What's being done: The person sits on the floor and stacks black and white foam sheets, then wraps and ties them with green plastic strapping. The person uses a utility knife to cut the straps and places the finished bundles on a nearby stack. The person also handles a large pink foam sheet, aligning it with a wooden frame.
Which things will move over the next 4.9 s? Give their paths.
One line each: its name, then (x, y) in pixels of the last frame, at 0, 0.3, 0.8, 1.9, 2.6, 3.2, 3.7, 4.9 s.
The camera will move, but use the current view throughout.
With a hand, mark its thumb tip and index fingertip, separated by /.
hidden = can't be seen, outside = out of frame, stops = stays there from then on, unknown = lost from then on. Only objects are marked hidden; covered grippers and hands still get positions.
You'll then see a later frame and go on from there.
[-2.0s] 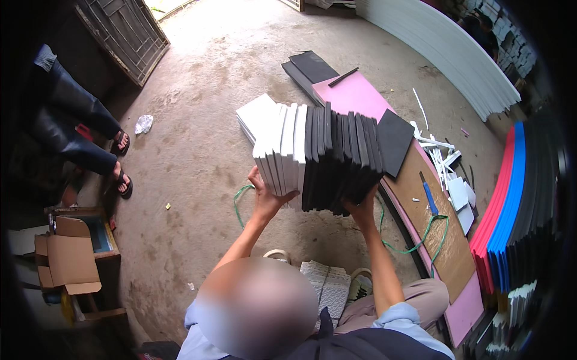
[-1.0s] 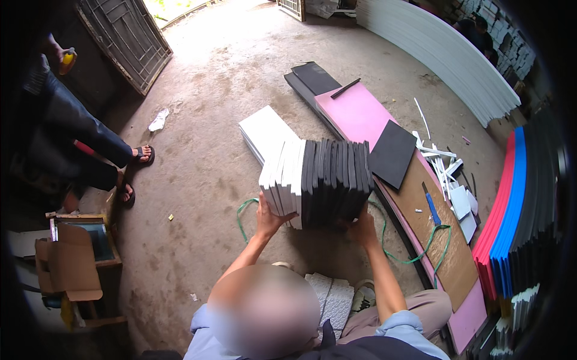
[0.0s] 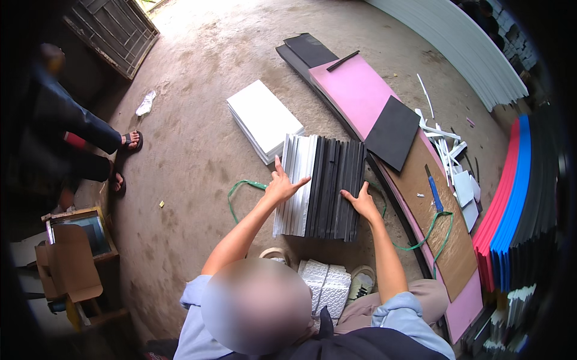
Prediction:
stack of black and white foam sheets: (320, 187) (320, 188) (330, 197) (346, 191) (313, 185) (315, 189) (309, 188) (308, 185)
green plastic strap: (245, 182) (245, 182) (245, 182) (245, 182) (245, 182) (245, 182) (347, 201) (332, 171)
left hand: (308, 183)/(275, 154) (309, 182)/(281, 148) (321, 190)/(291, 155) (322, 193)/(305, 182) (250, 176)/(243, 167) (333, 169)/(326, 143) (325, 182)/(321, 156) (263, 147)/(263, 139)
right hand: (341, 191)/(367, 181) (341, 192)/(368, 182) (349, 201)/(376, 192) (356, 188)/(385, 174) (306, 192)/(314, 169) (361, 177)/(360, 166) (351, 195)/(349, 193) (300, 165)/(307, 162)

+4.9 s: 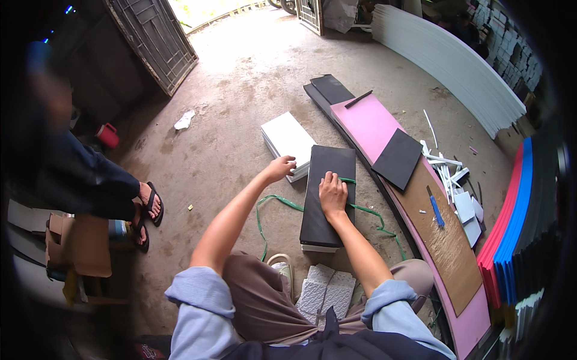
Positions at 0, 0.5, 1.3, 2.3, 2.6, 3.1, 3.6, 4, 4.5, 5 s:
green plastic strap: (348, 182) (303, 205) (303, 184) (329, 181) (342, 183) (355, 182) (336, 180) (324, 186) (325, 191) (317, 196)
left hand: (295, 163)/(295, 159) (297, 207)/(298, 197) (301, 166)/(297, 171) (337, 178)/(331, 178) (331, 181)/(324, 178) (329, 177)/(320, 172) (332, 176)/(327, 174) (312, 167)/(311, 174) (295, 169)/(291, 180) (280, 159)/(278, 170)
right hand: (323, 180)/(329, 178) (334, 185)/(338, 184) (329, 178)/(335, 178) (337, 186)/(337, 181) (357, 182)/(358, 183) (428, 175)/(428, 178) (337, 187)/(343, 179) (332, 182)/(329, 177) (321, 206)/(313, 183) (317, 209)/(309, 186)

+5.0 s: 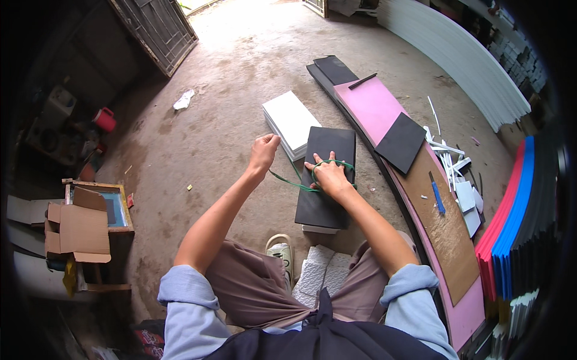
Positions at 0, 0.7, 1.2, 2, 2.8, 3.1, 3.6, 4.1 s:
green plastic strap: (315, 175) (331, 189) (338, 166) (338, 134) (335, 159) (340, 159) (338, 167) (337, 165)
left hand: (278, 136)/(275, 148) (307, 114)/(314, 126) (338, 150)/(334, 144) (323, 129)/(324, 134) (314, 145)/(312, 143) (315, 154)/(316, 150) (327, 132)/(318, 143) (328, 157)/(326, 153)
right hand: (315, 188)/(306, 164) (344, 177)/(334, 172) (333, 160)/(334, 145) (426, 135)/(432, 145) (392, 151)/(391, 158) (393, 154)/(388, 160) (354, 156)/(364, 147) (344, 165)/(347, 158)

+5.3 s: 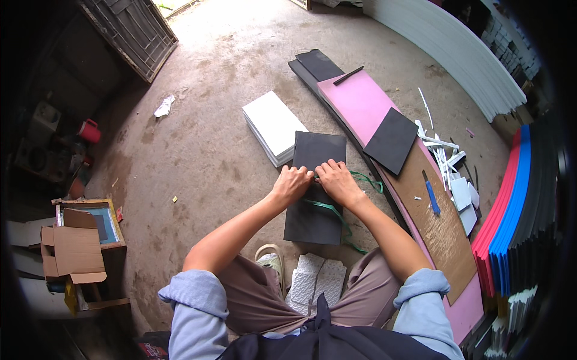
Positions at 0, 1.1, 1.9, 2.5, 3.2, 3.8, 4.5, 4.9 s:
stack of black and white foam sheets: (316, 189) (311, 173) (304, 170) stops
green plastic strap: (317, 200) (294, 193) (301, 157) (305, 156) (300, 161) stops
left hand: (306, 178)/(305, 177) (301, 157)/(307, 151) (275, 160)/(270, 158) (271, 163)/(264, 165) (257, 158)/(251, 165) (259, 168)/(254, 167) (258, 161)/(252, 162) (239, 172)/(241, 184)
right hand: (320, 180)/(320, 173) (316, 155)/(313, 158) (325, 161)/(327, 159) (339, 157)/(340, 159) (340, 134)/(339, 147) (340, 150)/(346, 158) (364, 138)/(357, 148) (367, 164)/(369, 169)

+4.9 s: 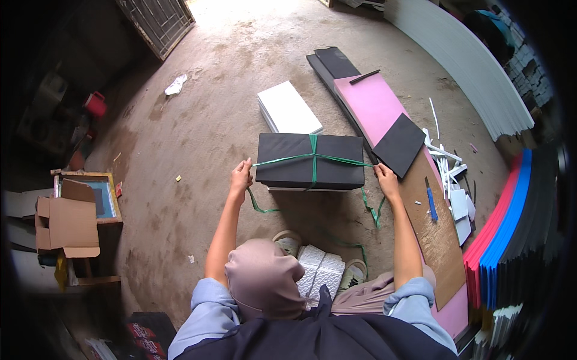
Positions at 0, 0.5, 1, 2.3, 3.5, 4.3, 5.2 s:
stack of black and white foam sheets: (310, 163) (311, 165) (312, 162) (310, 171) (314, 181) (314, 169) (326, 160)
green plastic strap: (314, 156) (316, 159) (317, 155) (316, 165) (315, 179) (317, 168) (327, 159)
left hand: (250, 158)/(251, 170) (255, 160)/(258, 168) (255, 175)/(259, 182) (263, 194)/(263, 192) (264, 213)/(259, 211) (262, 157)/(258, 168) (283, 140)/(276, 149)
right hand: (375, 165)/(376, 170) (367, 170)/(359, 177) (361, 183)/(358, 183) (354, 194)/(346, 189) (366, 208)/(368, 197) (368, 164)/(372, 170) (374, 158)/(376, 166)

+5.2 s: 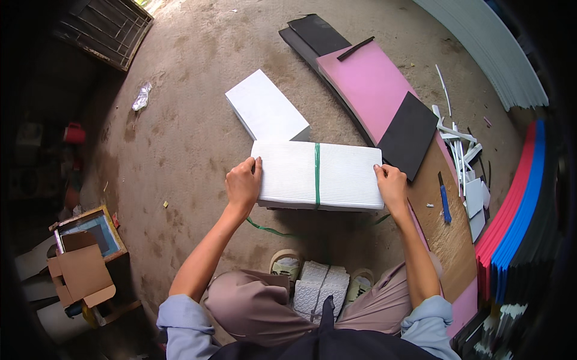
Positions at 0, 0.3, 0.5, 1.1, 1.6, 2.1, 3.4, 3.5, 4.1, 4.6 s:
stack of black and white foam sheets: (316, 176) (322, 180) (326, 174) (325, 184) stops
green plastic strap: (317, 175) (321, 179) (326, 172) (326, 175) (325, 171) (327, 170) (329, 172) (328, 172) (326, 174) (322, 172)
left hand: (259, 159)/(253, 171) (263, 170)/(256, 176) (273, 168)/(268, 171) (295, 160)/(288, 166) (310, 164)/(305, 168) (333, 179)/(317, 173) (328, 174)/(321, 169) (328, 174)/(319, 169) (324, 170)/(318, 173) (311, 154)/(300, 161)
right hand: (377, 165)/(379, 173) (382, 164)/(383, 170) (383, 159)/(384, 165) (377, 162)/(371, 171) (340, 165)/(339, 173) (341, 162)/(337, 171) (330, 168)/(339, 162) (331, 168)/(338, 160) (332, 168)/(335, 161) (325, 167)/(324, 166)

